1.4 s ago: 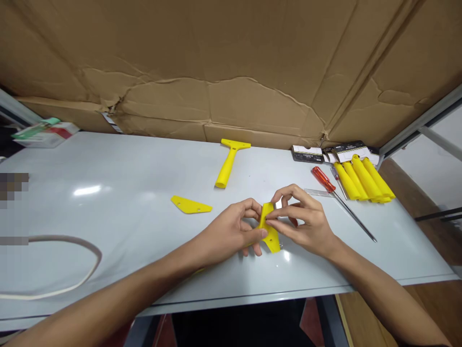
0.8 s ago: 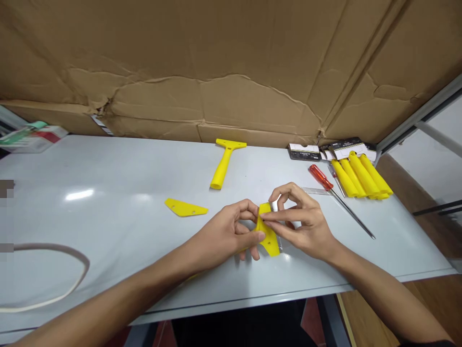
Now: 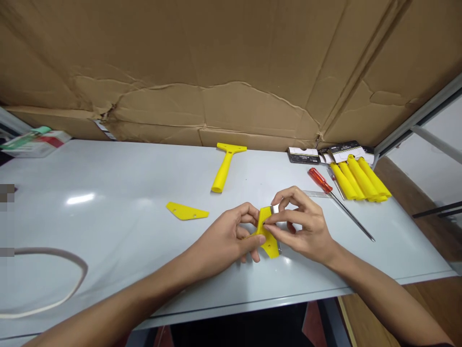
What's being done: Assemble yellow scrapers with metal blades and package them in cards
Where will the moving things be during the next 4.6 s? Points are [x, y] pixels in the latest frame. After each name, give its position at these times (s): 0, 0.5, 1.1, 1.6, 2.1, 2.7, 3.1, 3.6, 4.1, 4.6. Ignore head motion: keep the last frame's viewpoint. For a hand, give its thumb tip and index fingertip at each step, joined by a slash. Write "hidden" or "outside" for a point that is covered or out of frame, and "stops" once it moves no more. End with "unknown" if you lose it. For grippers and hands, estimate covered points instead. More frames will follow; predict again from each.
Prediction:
long-handled yellow scraper with metal blade: [247, 241] [249, 240] [244, 243] [242, 241] [214, 224] [225, 218] stops
red-handled screwdriver: [336, 200] [336, 200] [336, 200] [336, 200] [333, 185] [321, 187] [319, 190] [322, 189] stops
left hand: [273, 240]/[261, 227] [272, 239]/[263, 229] [265, 240]/[264, 235] [272, 228]/[259, 234] [261, 232]/[261, 232] [265, 238]/[257, 237] stops
right hand: [269, 224]/[266, 227] [267, 224]/[260, 211] [269, 234]/[267, 225] [289, 205]/[273, 201] [325, 174]/[323, 164] [340, 162]/[359, 144] [337, 165]/[356, 145] [342, 164]/[361, 144] stops

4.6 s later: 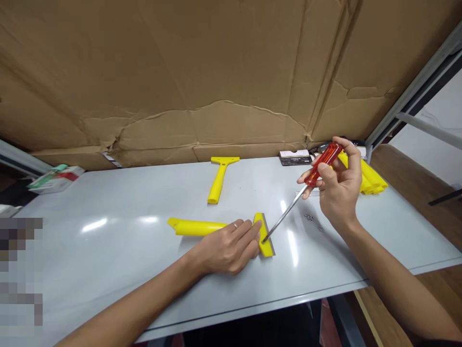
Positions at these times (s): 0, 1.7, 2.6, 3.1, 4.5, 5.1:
long-handled yellow scraper with metal blade: [219, 228] [217, 239] stops
red-handled screwdriver: [304, 189] [253, 200] [252, 194] [242, 193] [255, 204] [253, 200]
right hand: [319, 163]/[334, 141] [253, 149]/[253, 116] [263, 150]/[278, 121] [265, 138]/[255, 114] [280, 172]/[248, 115] [253, 144]/[258, 152]

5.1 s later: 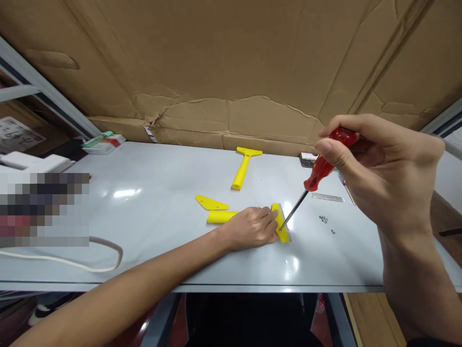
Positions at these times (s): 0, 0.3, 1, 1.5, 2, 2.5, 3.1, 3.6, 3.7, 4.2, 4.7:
long-handled yellow scraper with metal blade: [240, 218] [238, 220] [240, 221] [240, 221] [247, 222] [251, 223] [255, 222] [259, 223] [258, 223] [256, 224] [251, 224]
red-handled screwdriver: [313, 182] [310, 181] [308, 185] [349, 185] [352, 183] [339, 163] [359, 146] [385, 133] [388, 131] [390, 133] [374, 136]
small metal screw: [333, 232] [333, 232] [333, 232] [333, 232] [335, 234] [280, 221] hidden hidden hidden hidden hidden
left hand: [278, 228]/[271, 227] [279, 229]/[270, 228] [279, 228]/[269, 229] [277, 230]/[268, 231] [281, 231]/[281, 227] [283, 222]/[282, 226] [280, 207]/[283, 210] [282, 209]/[287, 214] [282, 210]/[287, 215] [275, 212]/[285, 220] [270, 211]/[278, 217]
right hand: [319, 138]/[319, 145] [320, 150]/[314, 133] [301, 176]/[299, 142] [348, 169]/[357, 156] [351, 164]/[360, 154] [358, 139]/[375, 114] [389, 116]/[422, 92] [429, 102]/outside [432, 100]/outside [432, 100]/outside [406, 111]/[448, 84]

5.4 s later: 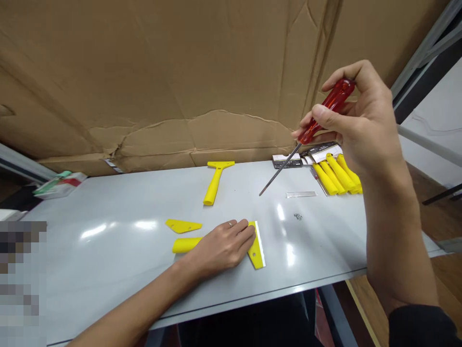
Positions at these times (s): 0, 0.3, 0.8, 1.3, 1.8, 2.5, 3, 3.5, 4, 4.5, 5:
long-handled yellow scraper with metal blade: [219, 245] [218, 251] [221, 251] [211, 240] [199, 227] [209, 229] [206, 228] [209, 231] [207, 233] [200, 237] [213, 246]
red-handled screwdriver: [304, 140] [302, 141] [279, 172] [273, 218] [266, 224] stops
left hand: [250, 237]/[253, 237] [244, 238]/[251, 241] [227, 248]/[247, 239] unknown
right hand: [308, 113]/[329, 90] [305, 111]/[324, 93] [271, 145]/[281, 125] [257, 190]/[256, 183] [234, 216]/[230, 210] [239, 222]/[240, 216] [238, 213]/[235, 210] [242, 219]/[238, 218] [242, 217]/[238, 222] [280, 203]/[282, 209] [303, 212]/[303, 215]

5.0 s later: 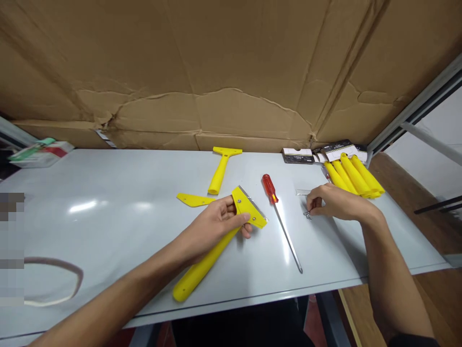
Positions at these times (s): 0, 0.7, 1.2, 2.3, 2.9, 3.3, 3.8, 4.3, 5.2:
long-handled yellow scraper with metal blade: [222, 241] [226, 248] [223, 246] [221, 249] [223, 243] [224, 239] [216, 209] [218, 240] [220, 239]
red-handled screwdriver: [280, 219] [280, 219] [280, 219] [280, 219] [302, 193] [313, 183] [326, 176] [320, 178] [317, 178]
small silver screw fastener: hidden [259, 223] [256, 219] hidden hidden hidden hidden hidden [250, 217]
left hand: [257, 214]/[252, 217] [262, 218]/[259, 219] [259, 216]/[257, 215] [261, 237]/[254, 221] [253, 240]/[262, 240] [251, 262]/[264, 248] [248, 215]/[245, 215] [257, 224]/[246, 222] [254, 220]/[244, 220]
right hand: [314, 211]/[313, 215] [265, 225]/[260, 225] [263, 224]/[255, 220] [268, 204]/[268, 181] [307, 177]/[316, 142] [317, 170]/[340, 136] [333, 163]/[345, 137] [328, 164]/[339, 140] [324, 167]/[337, 140]

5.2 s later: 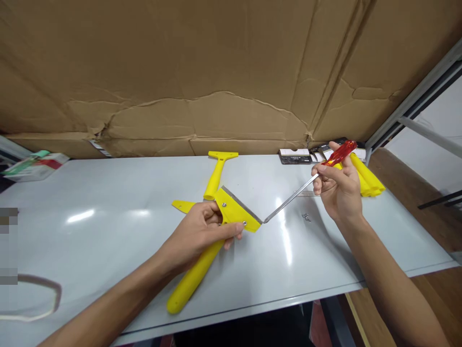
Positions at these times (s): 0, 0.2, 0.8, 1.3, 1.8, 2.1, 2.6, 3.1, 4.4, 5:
long-handled yellow scraper with metal blade: [213, 249] [213, 252] [213, 250] [224, 260] [228, 256] [228, 256] [227, 256] [224, 228] [223, 213] [226, 212]
red-handled screwdriver: [312, 179] [313, 179] [308, 184] [307, 191] [306, 197] [305, 199] [304, 204] hidden [240, 167] hidden
left hand: [248, 227]/[239, 227] [251, 229]/[241, 229] [249, 237]/[245, 234] [253, 287]/[261, 277] [257, 282]/[262, 271] [257, 283]/[261, 270] [260, 281]/[260, 272] [258, 236]/[254, 240] [257, 214]/[256, 218] [259, 215]/[255, 220]
right hand: [319, 167]/[332, 139] [320, 167]/[331, 140] [315, 167]/[330, 146] [323, 157]/[330, 141] [309, 169]/[328, 140] [309, 173]/[327, 141] [278, 186]/[318, 107] [262, 108]/[247, 84] [253, 113]/[267, 70] [256, 102]/[242, 55]

